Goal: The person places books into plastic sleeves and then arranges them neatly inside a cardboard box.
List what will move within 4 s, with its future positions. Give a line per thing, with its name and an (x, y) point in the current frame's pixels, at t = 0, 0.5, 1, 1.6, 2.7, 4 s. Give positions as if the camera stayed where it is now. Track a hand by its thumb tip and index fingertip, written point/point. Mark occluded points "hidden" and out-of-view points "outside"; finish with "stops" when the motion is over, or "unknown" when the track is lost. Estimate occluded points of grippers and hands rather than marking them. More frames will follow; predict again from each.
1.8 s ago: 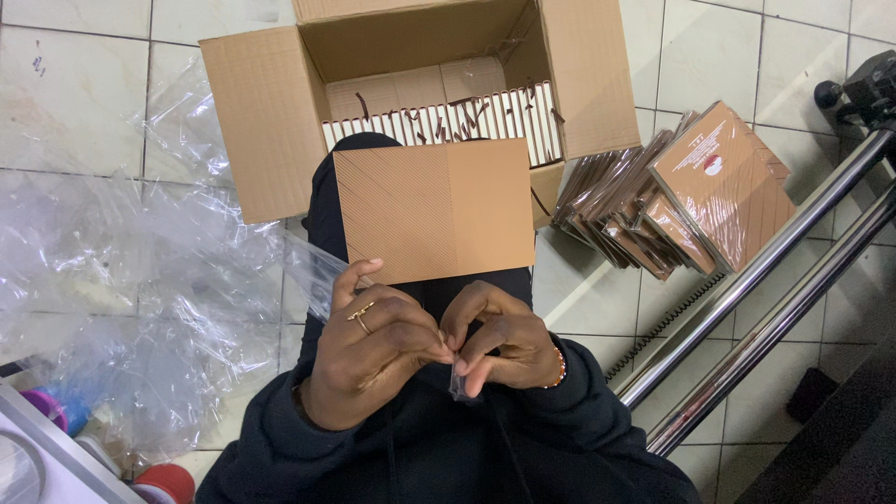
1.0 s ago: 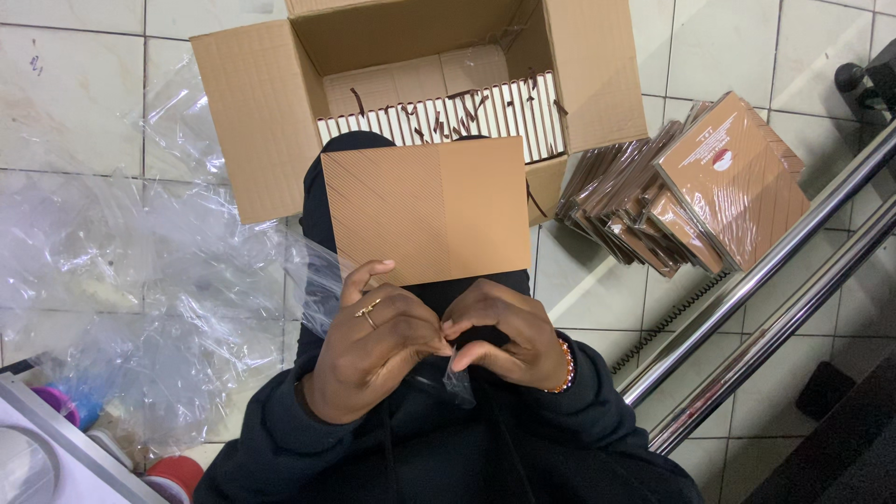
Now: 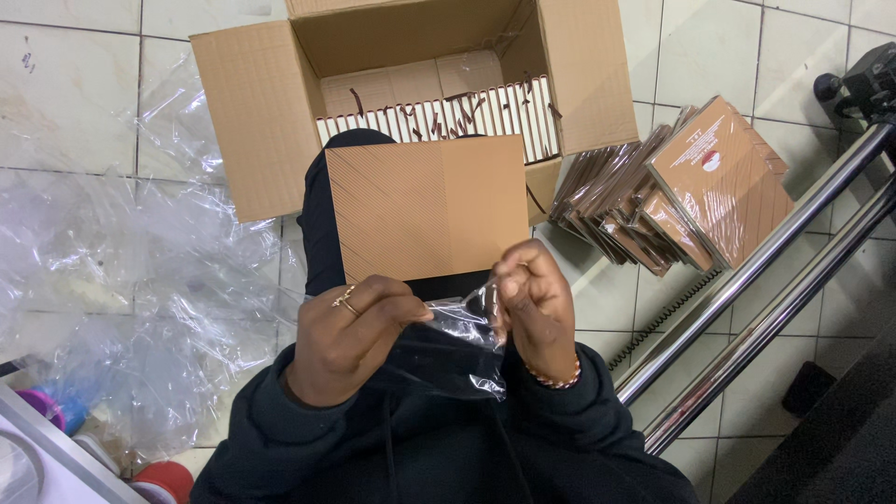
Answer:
tan notebook with diagonal stripes: (428, 209) (428, 209) (428, 209) (428, 209) (428, 209) (475, 309)
clear plastic sleeve: (417, 344) (423, 313) (401, 302) (370, 275) (334, 162) (346, 154)
left hand: (425, 300)/(429, 312) (311, 268)/(261, 215) (313, 317)/(319, 312) (233, 287)/(245, 292) (334, 233)/(354, 223) (393, 224)/(401, 210)
right hand: (508, 278)/(508, 272) (516, 259)/(507, 268) (509, 259)/(502, 260) (461, 310)/(467, 309) (563, 208)/(574, 162) (512, 262)/(527, 233)

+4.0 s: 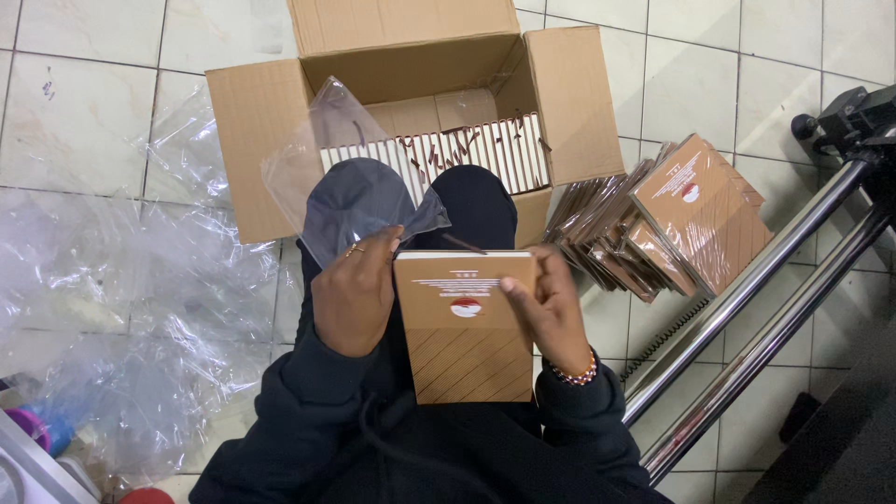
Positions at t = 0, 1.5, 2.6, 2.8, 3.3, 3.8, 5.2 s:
tan notebook with diagonal stripes: (469, 328) (472, 339) (454, 303) (450, 304) (447, 283) (426, 288) (412, 273)
clear plastic sleeve: (350, 179) (365, 184) (422, 156) (428, 155) (428, 163) (392, 153) (382, 150)
left hand: (392, 244)/(400, 231) (433, 232)/(430, 232) (360, 263)/(371, 262) (358, 277)/(380, 273) (401, 306)/(416, 298) (440, 253)/(444, 243) (431, 235)/(434, 236)
right hand: (505, 283)/(519, 255) (484, 316)/(467, 302) (482, 275)/(466, 251) (483, 272)/(469, 247) (483, 260)/(480, 231) (449, 271)/(449, 249) (457, 357)/(461, 274)

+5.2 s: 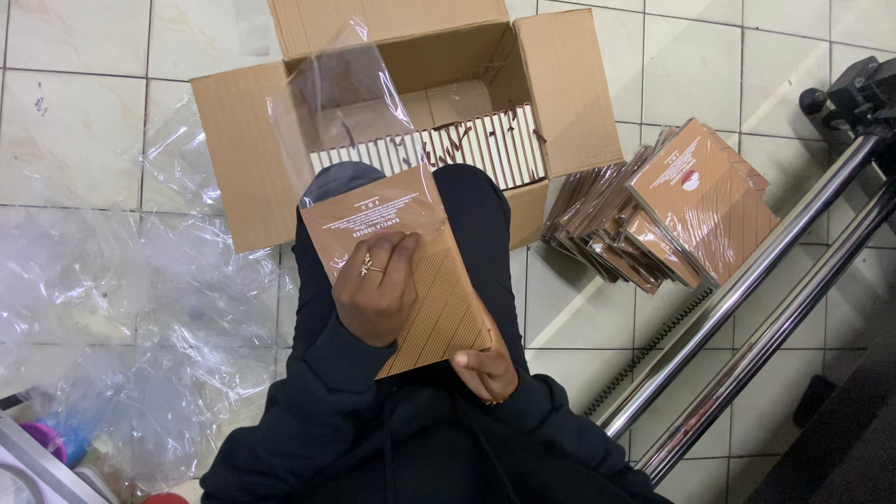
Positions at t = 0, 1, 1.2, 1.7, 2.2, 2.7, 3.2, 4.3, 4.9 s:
tan notebook with diagonal stripes: (400, 274) (401, 280) (401, 289) (406, 299) (418, 300) (412, 304) (416, 301) (411, 282) (406, 253)
clear plastic sleeve: (358, 151) (313, 177) (303, 172) (316, 179) (341, 160) (339, 162) (341, 161) (369, 159) (331, 160)
left hand: (414, 237)/(418, 237) (391, 323)/(372, 299) (369, 341)/(378, 315) (338, 266)/(342, 265) (359, 239)/(355, 251) (358, 235)/(353, 245) (387, 249)/(381, 262) (362, 279)/(368, 284) (370, 245)/(379, 237)
right hand: (448, 359)/(451, 273) (405, 412)/(367, 405) (470, 309)/(499, 264) (467, 315)/(465, 316) (469, 344)/(478, 339) (460, 355)/(471, 344) (468, 343)/(475, 336) (480, 301)/(474, 303) (446, 328)/(452, 311)

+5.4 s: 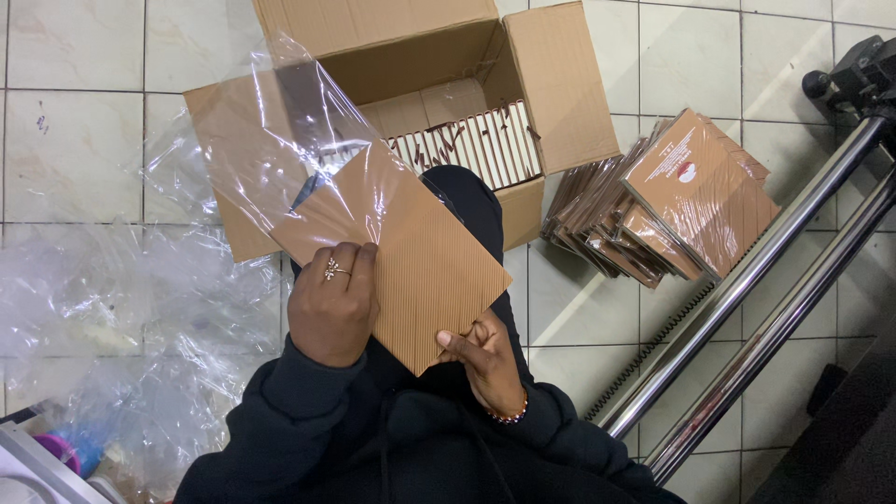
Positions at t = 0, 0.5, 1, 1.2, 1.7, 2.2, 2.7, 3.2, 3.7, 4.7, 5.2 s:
tan notebook with diagonal stripes: (395, 255) (384, 263) (391, 252) (389, 253) (410, 259) (448, 244) (443, 246) (438, 243) (416, 238) (411, 189) (420, 205)
clear plastic sleeve: (302, 154) (290, 158) (308, 140) (300, 141) (373, 145) (447, 170) (442, 165) (421, 164) (385, 166) (409, 186) (421, 217)
left hand: (362, 255)/(368, 244) (385, 231)/(390, 224) (361, 264)/(364, 255) (362, 268)/(370, 260) (417, 323)/(394, 293) (436, 281)/(422, 235) (407, 271)/(418, 259) (415, 271)/(422, 260) (403, 276)/(408, 266) (474, 290)/(475, 277) (476, 312)/(474, 295)
right hand: (439, 337)/(445, 309) (427, 345)/(440, 332) (436, 337)/(443, 320) (437, 335)/(442, 323) (458, 344)/(423, 356) (476, 341)/(509, 388) (516, 315)/(528, 289) (468, 316)/(478, 280) (467, 305)/(460, 296) (464, 278)/(461, 274) (467, 282)/(462, 275)

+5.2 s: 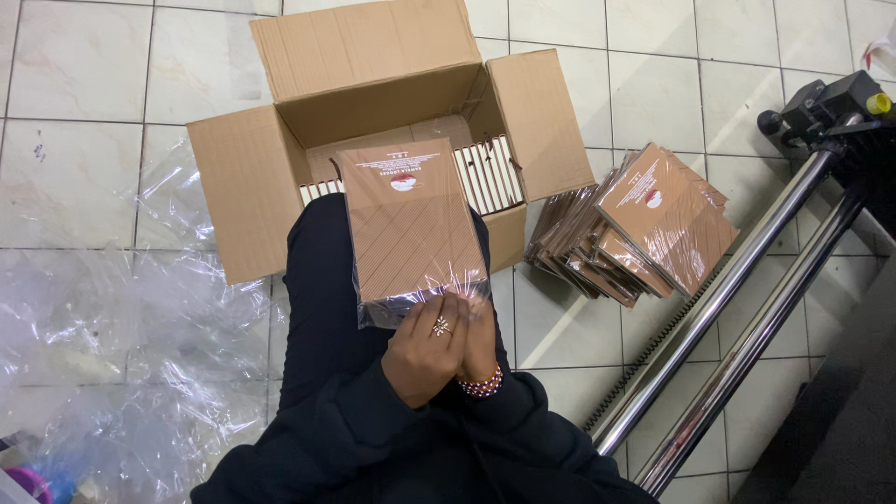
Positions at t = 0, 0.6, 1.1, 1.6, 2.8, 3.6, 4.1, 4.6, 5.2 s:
tan notebook with diagonal stripes: (413, 221) (429, 234) (424, 237) (445, 226) (361, 246) (375, 224) (380, 224) (396, 219) (400, 214)
clear plastic sleeve: (414, 232) (429, 248) (426, 251) (447, 232) (362, 253) (375, 224) (380, 224) (396, 219) (400, 214)
left hand: (467, 317)/(465, 302) (453, 346)/(462, 335) (379, 345)/(390, 337) (471, 340)/(474, 337) (338, 343)/(343, 337) (351, 306)/(336, 316) (330, 294)/(326, 312) (334, 299)/(337, 300) (385, 297)/(404, 265)
right hand: (457, 296)/(452, 289) (485, 335)/(467, 324) (463, 267)/(464, 257) (440, 315)/(461, 296) (430, 332)/(427, 335) (453, 284)/(454, 292) (454, 276)/(457, 284) (468, 273)/(471, 279) (414, 336)/(410, 289)

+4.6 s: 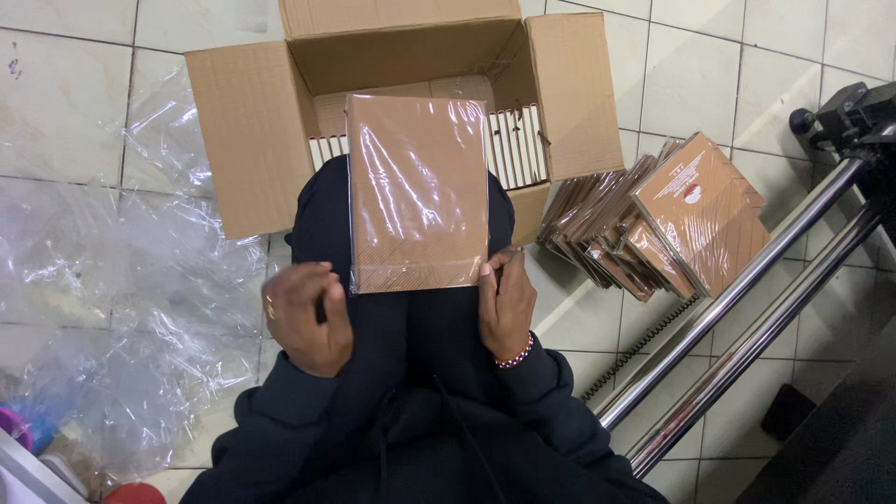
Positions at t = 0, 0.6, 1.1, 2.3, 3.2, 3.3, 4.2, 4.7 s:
tan notebook with diagonal stripes: (419, 193) (426, 189) (415, 212) (495, 26) (502, 59) (504, 60) (520, 69) (541, 41)
clear plastic sleeve: (419, 193) (426, 189) (415, 212) (495, 26) (502, 59) (504, 60) (520, 69) (541, 41)
plastic-wrapped tan notebook: (701, 214) (701, 214) (701, 214) (701, 214) (701, 214) (701, 214) (698, 207) (713, 199)
left hand: (348, 277)/(351, 278) (400, 277)/(425, 245) (371, 264)/(386, 247) outside (495, 100)/(502, 67) (495, 103)/(502, 69) (516, 36)/(516, 39) (586, 6)/(580, 26)
right hand: (492, 259)/(493, 266) (431, 323)/(430, 273) (548, 283)/(585, 239) (510, 13)/(518, 14) (506, 69)/(515, 50) (505, 77)/(514, 59) (742, 238)/(767, 259) (775, 236)/(767, 255)

